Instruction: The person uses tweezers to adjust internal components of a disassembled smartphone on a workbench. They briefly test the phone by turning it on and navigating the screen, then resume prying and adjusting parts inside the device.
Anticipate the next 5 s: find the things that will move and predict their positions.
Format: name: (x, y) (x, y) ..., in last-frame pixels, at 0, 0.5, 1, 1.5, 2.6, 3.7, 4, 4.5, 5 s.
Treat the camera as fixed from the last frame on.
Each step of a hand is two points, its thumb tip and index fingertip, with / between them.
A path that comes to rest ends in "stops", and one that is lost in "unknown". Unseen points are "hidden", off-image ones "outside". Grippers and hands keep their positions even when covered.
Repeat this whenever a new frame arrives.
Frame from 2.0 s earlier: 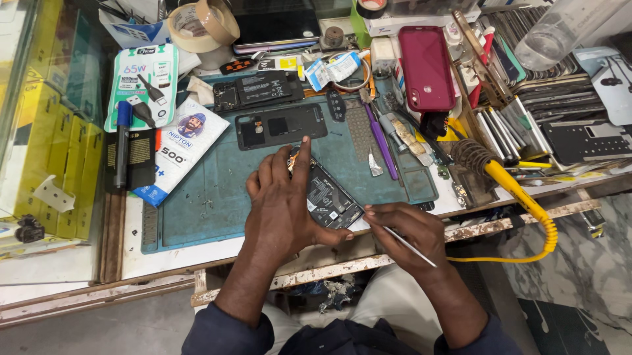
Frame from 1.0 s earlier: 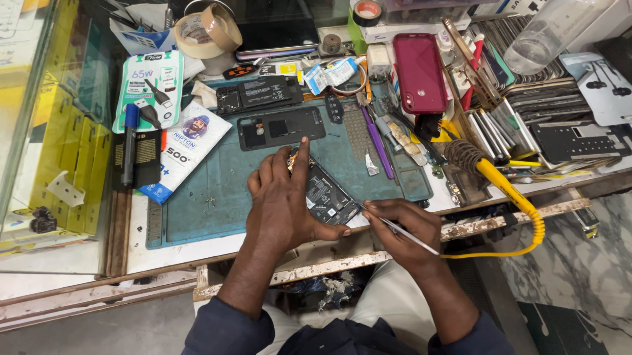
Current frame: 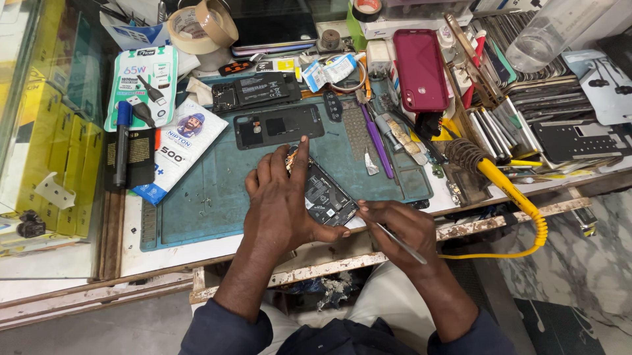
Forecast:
metal tweezers: (395, 238) (391, 240) (413, 220) (419, 224) (411, 216) (404, 216) (401, 213) (409, 218) (410, 218)
left hand: (342, 242)/(301, 138) (342, 242)/(301, 137) (343, 243)/(299, 138) (349, 246)/(308, 147) (285, 210)/(257, 164) (338, 225)/(283, 143) stops
right hand: (363, 217)/(365, 211) (363, 214)/(363, 211) (376, 210)/(381, 199) (393, 221)/(388, 208) (380, 205)/(378, 196) (374, 209)/(373, 200) (372, 209)/(372, 200) (377, 214)/(376, 210) (377, 208)/(377, 204)

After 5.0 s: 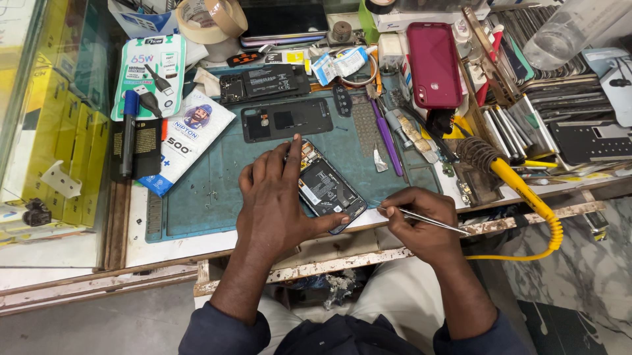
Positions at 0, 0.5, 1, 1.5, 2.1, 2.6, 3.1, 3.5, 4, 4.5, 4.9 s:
metal tweezers: (420, 218) (412, 215) (411, 220) (412, 220) (404, 224) (400, 228) (398, 226) (407, 223) stops
right hand: (386, 207)/(386, 203) (378, 205)/(376, 195) (377, 206)/(377, 196) (378, 207)/(379, 196) (373, 212)/(374, 199) (369, 211)/(372, 199) (366, 212)/(369, 198) (374, 209)/(376, 198) stops

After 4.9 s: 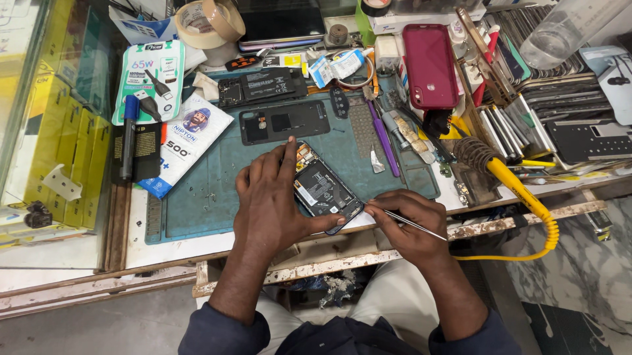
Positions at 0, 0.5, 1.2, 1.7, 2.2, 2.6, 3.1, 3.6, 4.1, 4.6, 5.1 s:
metal tweezers: (404, 219) (398, 229) (402, 221) (399, 226) (394, 237) (402, 227) (398, 230) (397, 234) (393, 237) (387, 245) (396, 235)
right hand: (371, 210)/(374, 202) (366, 214)/(370, 206) (370, 210)/(374, 202) (366, 213)/(370, 205) (364, 216)/(368, 208) (368, 213)/(373, 205) (365, 213)/(370, 207) (363, 214)/(368, 207) (360, 216)/(365, 209) (370, 227)/(361, 211) (372, 222)/(372, 207)

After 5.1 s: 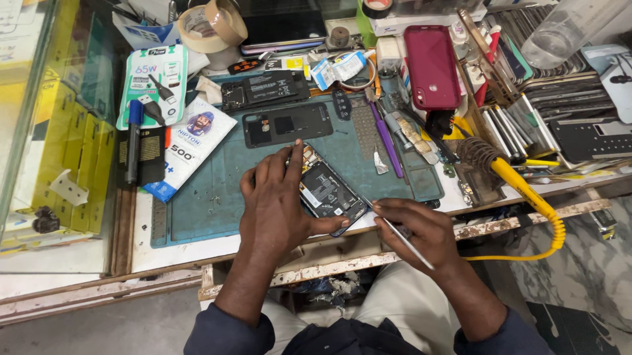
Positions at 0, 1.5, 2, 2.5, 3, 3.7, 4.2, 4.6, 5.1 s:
metal tweezers: (401, 237) (398, 232) (393, 241) (396, 239) (402, 232) (406, 234) (406, 236) (415, 235) (412, 234)
left hand: (349, 230)/(295, 139) (348, 230)/(296, 141) (347, 231)/(297, 142) (348, 231)/(297, 141) (348, 233)/(296, 140) (346, 231)/(300, 142) (359, 201)/(357, 199) (351, 199)/(357, 199) (354, 196)/(357, 200)

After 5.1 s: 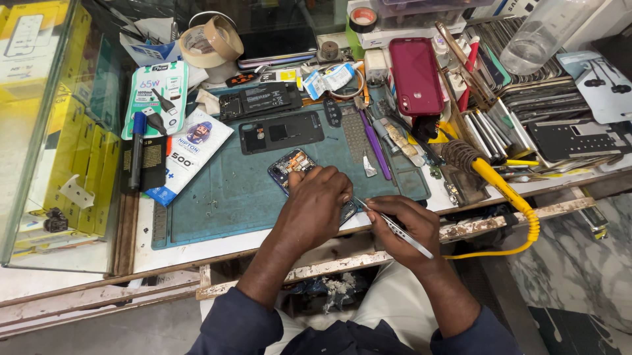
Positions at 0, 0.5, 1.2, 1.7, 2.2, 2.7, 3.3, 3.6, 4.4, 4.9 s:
metal tweezers: (396, 229) (393, 227) (388, 226) (388, 226) (384, 230) (381, 228) (395, 221) (391, 224) (386, 227) (383, 232)
left hand: (341, 196)/(345, 199) (304, 186)/(297, 190) (331, 219)/(276, 149) (331, 220)/(277, 152) (331, 222)/(277, 150) (330, 221)/(280, 150) stops
right hand: (372, 215)/(371, 202) (366, 216)/(367, 204) (363, 217)/(364, 208) (362, 216)/(365, 208) (360, 214)/(360, 207) (357, 212)/(357, 204) (366, 213)/(368, 204) (363, 215)/(365, 210) (358, 214)/(361, 209) (354, 213)/(358, 208)

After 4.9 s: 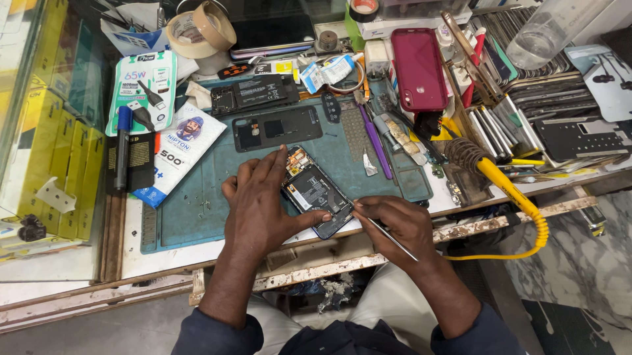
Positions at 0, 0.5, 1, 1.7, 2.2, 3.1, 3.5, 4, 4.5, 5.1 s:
metal tweezers: (386, 235) (389, 237) (386, 232) (381, 222) (372, 215) (363, 201) (364, 198) (355, 194) (356, 192) (367, 190)
right hand: (356, 214)/(361, 209) (359, 219)/(359, 209) (371, 232)/(370, 212) (393, 238)/(385, 217) (386, 232)/(374, 206) (374, 208)/(372, 196) (375, 207)/(370, 195) (369, 199)/(364, 188) (364, 194)/(363, 189) (368, 201)/(360, 189)

